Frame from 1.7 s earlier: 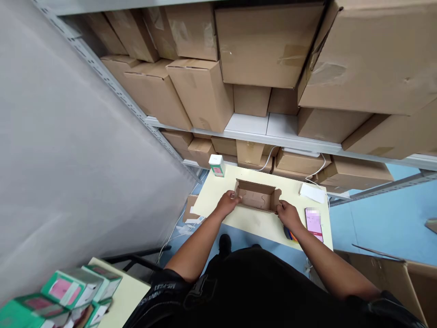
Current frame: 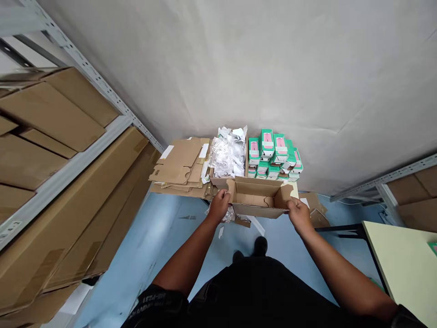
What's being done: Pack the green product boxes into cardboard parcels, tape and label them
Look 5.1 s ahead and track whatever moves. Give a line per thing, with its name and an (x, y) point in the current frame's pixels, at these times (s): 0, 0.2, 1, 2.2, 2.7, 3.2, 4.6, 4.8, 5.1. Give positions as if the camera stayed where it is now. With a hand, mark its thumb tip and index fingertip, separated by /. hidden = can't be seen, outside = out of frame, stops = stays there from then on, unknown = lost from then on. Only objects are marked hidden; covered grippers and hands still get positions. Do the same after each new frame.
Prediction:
small brown cardboard parcel: (258, 198) (255, 197) (256, 197) (253, 198) (250, 197) (253, 200) (355, 246) (408, 281) outside
crumpled white packing paper: hidden hidden hidden (235, 165) (243, 163) hidden (364, 250) (430, 291) outside
left hand: (229, 192)/(231, 194) (222, 181)/(223, 181) (235, 174)/(239, 166) (232, 166)/(235, 164) (237, 164)/(239, 161) unknown
right hand: (287, 201)/(283, 201) (285, 198)/(281, 199) (287, 195)/(282, 195) (286, 198)/(282, 197) (284, 198)/(279, 200) (283, 202)/(278, 201) outside/(416, 298) outside outside

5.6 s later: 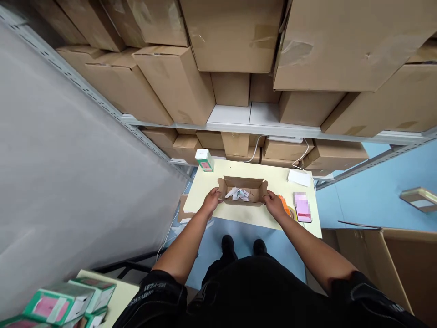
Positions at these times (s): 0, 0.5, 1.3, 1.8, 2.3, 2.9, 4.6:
green and white product box: (205, 160) (204, 160) (206, 161) (203, 159) (218, 167) (245, 186) (243, 191)
left hand: (222, 192)/(222, 188) (205, 162)/(196, 154) (206, 159)/(200, 152) (198, 157)/(191, 150) unknown
right hand: (266, 196)/(262, 193) (269, 195)/(270, 194) (273, 197)/(273, 195) (267, 192)/(266, 190) (235, 176)/(235, 175) (260, 189)/(259, 188) (251, 195)/(254, 193)

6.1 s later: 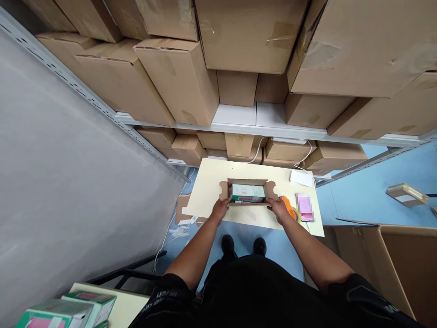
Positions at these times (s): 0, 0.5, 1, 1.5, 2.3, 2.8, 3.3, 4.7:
small brown cardboard parcel: (248, 192) (247, 193) (238, 198) (183, 253) hidden hidden hidden hidden
green and white product box: (248, 192) (247, 193) (236, 195) (190, 236) outside outside outside outside
left hand: (231, 198)/(229, 196) (228, 200)/(229, 199) (218, 208)/(220, 207) (169, 271)/(171, 261) outside unknown
right hand: (266, 198)/(269, 200) (266, 198)/(267, 199) (257, 193)/(256, 193) (212, 219)/(214, 218) outside outside outside outside

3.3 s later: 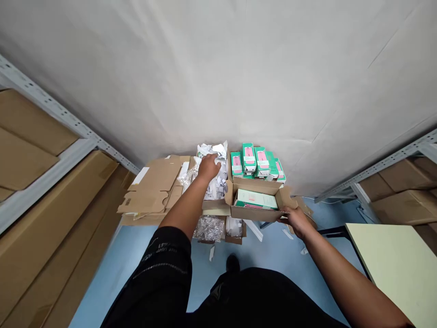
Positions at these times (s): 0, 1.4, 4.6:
small brown cardboard parcel: (257, 200) (261, 202) outside
green and white product box: (257, 200) (265, 201) outside
crumpled white packing paper: hidden (256, 190) outside
left hand: (218, 163)/(218, 156) (241, 196)/(255, 179) outside/(429, 248)
right hand: (280, 210)/(280, 205) (278, 207)/(279, 203) outside

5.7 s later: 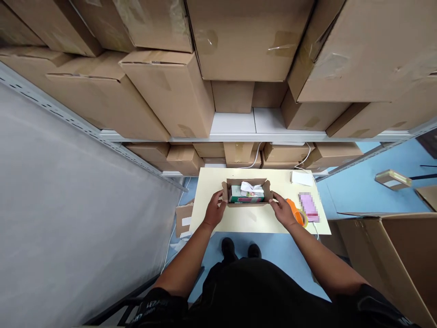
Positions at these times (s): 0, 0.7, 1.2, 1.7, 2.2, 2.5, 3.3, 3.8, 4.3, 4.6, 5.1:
orange and blue tape dispenser: (296, 211) (296, 211) (296, 211) (296, 211) (296, 211) (296, 211) (296, 211) (291, 210) (292, 209) (288, 202) (270, 187)
left hand: (226, 200)/(225, 190) (239, 206)/(238, 192) (245, 207)/(243, 193) (244, 205)/(245, 191) (238, 197)/(239, 193) (238, 196)/(235, 179) (238, 197)/(244, 191) stops
right hand: (270, 200)/(269, 192) (261, 206)/(259, 199) (260, 206)/(255, 194) (259, 203)/(256, 195) (260, 194)/(258, 191) (261, 194)/(264, 184) (260, 195)/(258, 190) (290, 218)/(294, 215) (291, 217)/(292, 219) (290, 213)/(289, 211) (280, 196)/(278, 196)

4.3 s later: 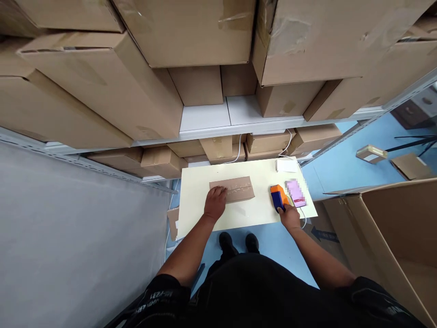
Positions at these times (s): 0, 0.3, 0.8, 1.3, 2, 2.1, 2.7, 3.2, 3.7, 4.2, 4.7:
orange and blue tape dispenser: (279, 199) (273, 194) (250, 183) (234, 187) (232, 185) (232, 185) (227, 185) (233, 185) stops
left hand: (223, 196)/(229, 189) (223, 196)/(229, 189) (224, 197)/(229, 189) (224, 196)/(226, 193) (217, 183)/(223, 186) (219, 184)/(225, 186) (216, 187)/(218, 187) (204, 189)/(202, 191) (201, 197)/(203, 197) (214, 193)/(214, 195) (207, 194)/(208, 188)
right hand: (279, 207)/(280, 208) (276, 204)/(276, 202) (263, 190)/(262, 191) (240, 180)/(247, 186) (236, 179)/(245, 185) (236, 179)/(246, 184) (231, 180)/(243, 185) (236, 179)/(249, 184) stops

